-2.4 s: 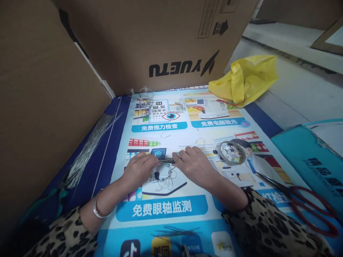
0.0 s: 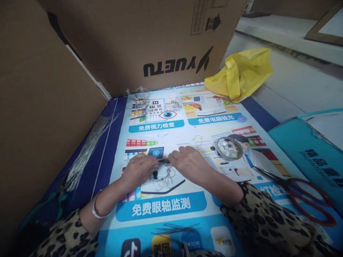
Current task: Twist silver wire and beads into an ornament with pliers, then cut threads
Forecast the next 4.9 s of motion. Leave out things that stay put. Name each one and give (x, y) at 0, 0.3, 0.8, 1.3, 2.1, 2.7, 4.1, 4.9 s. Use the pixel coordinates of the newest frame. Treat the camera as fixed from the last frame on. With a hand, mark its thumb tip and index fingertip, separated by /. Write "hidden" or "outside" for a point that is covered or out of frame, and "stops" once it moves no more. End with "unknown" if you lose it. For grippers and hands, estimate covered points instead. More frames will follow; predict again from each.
yellow-handled pliers: (167, 161) (168, 161) (168, 161) (167, 162) (168, 161) (169, 162) (173, 158) (172, 166)
left hand: (155, 164)/(158, 164) (154, 163)/(158, 163) (154, 163)/(158, 163) (155, 162)/(157, 162) (154, 165)/(158, 165) (154, 161)/(153, 165) (157, 166)/(158, 167) (157, 170)/(159, 173)
right hand: (176, 160)/(175, 161) (175, 160)/(175, 162) (177, 161)/(176, 163) (178, 161)/(175, 163) (177, 161)/(176, 162) (175, 161)/(176, 163) (179, 159)/(181, 159) (178, 169)/(181, 169)

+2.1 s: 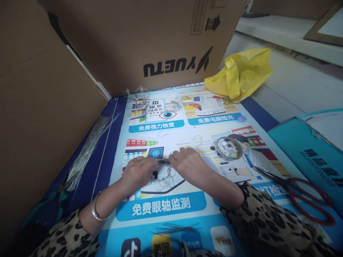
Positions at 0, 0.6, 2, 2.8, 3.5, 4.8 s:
yellow-handled pliers: (168, 161) (169, 162) (173, 158) (172, 166) (172, 168) (173, 169)
left hand: (155, 165)/(158, 165) (154, 161)/(153, 165) (157, 166)/(158, 167) (157, 170)/(159, 173) (157, 169)/(154, 176) (153, 168)/(153, 172)
right hand: (177, 161)/(176, 162) (175, 161)/(176, 163) (179, 159)/(181, 159) (178, 169)/(181, 169) (174, 172)/(179, 171) (180, 171)/(182, 174)

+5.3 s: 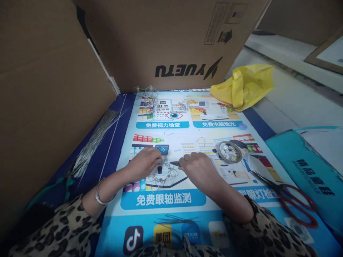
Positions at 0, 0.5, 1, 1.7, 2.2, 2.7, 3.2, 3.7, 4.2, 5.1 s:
right hand: (183, 166)/(186, 168) (179, 167)/(183, 166) (176, 168)/(181, 166) (177, 167)/(180, 168) (177, 168)/(180, 169) (177, 168)/(180, 168) (176, 169)/(180, 169) (182, 168)/(181, 170) (179, 168)/(181, 169) (177, 170)/(181, 170)

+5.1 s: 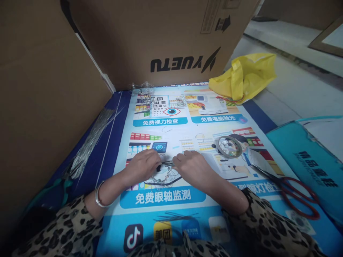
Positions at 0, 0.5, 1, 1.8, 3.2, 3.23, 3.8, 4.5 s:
yellow-handled pliers: (171, 163) (171, 163) (171, 163) (179, 151) stops
beaded silver wire ornament: (165, 173) (165, 173) (165, 173) (162, 165) stops
left hand: (158, 161)/(160, 164) (158, 161)/(160, 164) (158, 161)/(160, 164) (154, 152)/(155, 154) (156, 154)/(157, 157) stops
right hand: (176, 167)/(179, 167) (177, 165)/(179, 166) (177, 165)/(180, 167) (177, 154)/(178, 149) (181, 154)/(179, 152) (181, 154)/(179, 151) (182, 152)/(181, 148) (181, 152)/(179, 144)

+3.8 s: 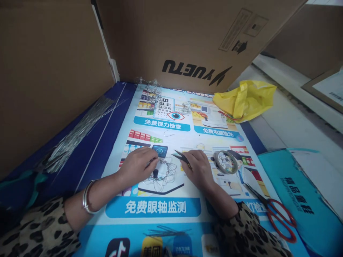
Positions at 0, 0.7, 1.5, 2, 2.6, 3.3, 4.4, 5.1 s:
yellow-handled pliers: (184, 158) (182, 159) (186, 157) (186, 161) (178, 160) (177, 163) (177, 164) (177, 167)
left hand: (156, 158)/(156, 162) (156, 159)/(156, 162) (157, 161)/(157, 163) (160, 166)/(160, 168) (160, 166)/(160, 170) (160, 167)/(161, 169) stops
right hand: (183, 160)/(181, 156) (181, 160)/(180, 151) (183, 159)/(182, 155) (180, 163)/(183, 166) (172, 162)/(178, 166) (173, 167)/(177, 170) (173, 168)/(172, 170) (172, 170)/(163, 164)

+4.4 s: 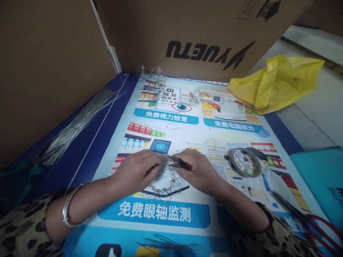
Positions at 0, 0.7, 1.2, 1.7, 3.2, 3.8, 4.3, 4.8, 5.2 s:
yellow-handled pliers: (180, 163) (179, 166) (180, 168) (180, 170) (196, 157) stops
left hand: (158, 165)/(161, 166) (157, 166)/(160, 169) (159, 165)/(167, 169) (159, 169)/(170, 173) (155, 172)/(169, 167) (158, 174)/(168, 168) stops
right hand: (175, 167)/(174, 169) (174, 170)/(164, 162) (179, 173)/(165, 161) (180, 174)/(163, 159) (184, 172)/(182, 174) (180, 172)/(177, 168) (180, 171)/(176, 166) (182, 170)/(180, 171) (183, 169)/(179, 171)

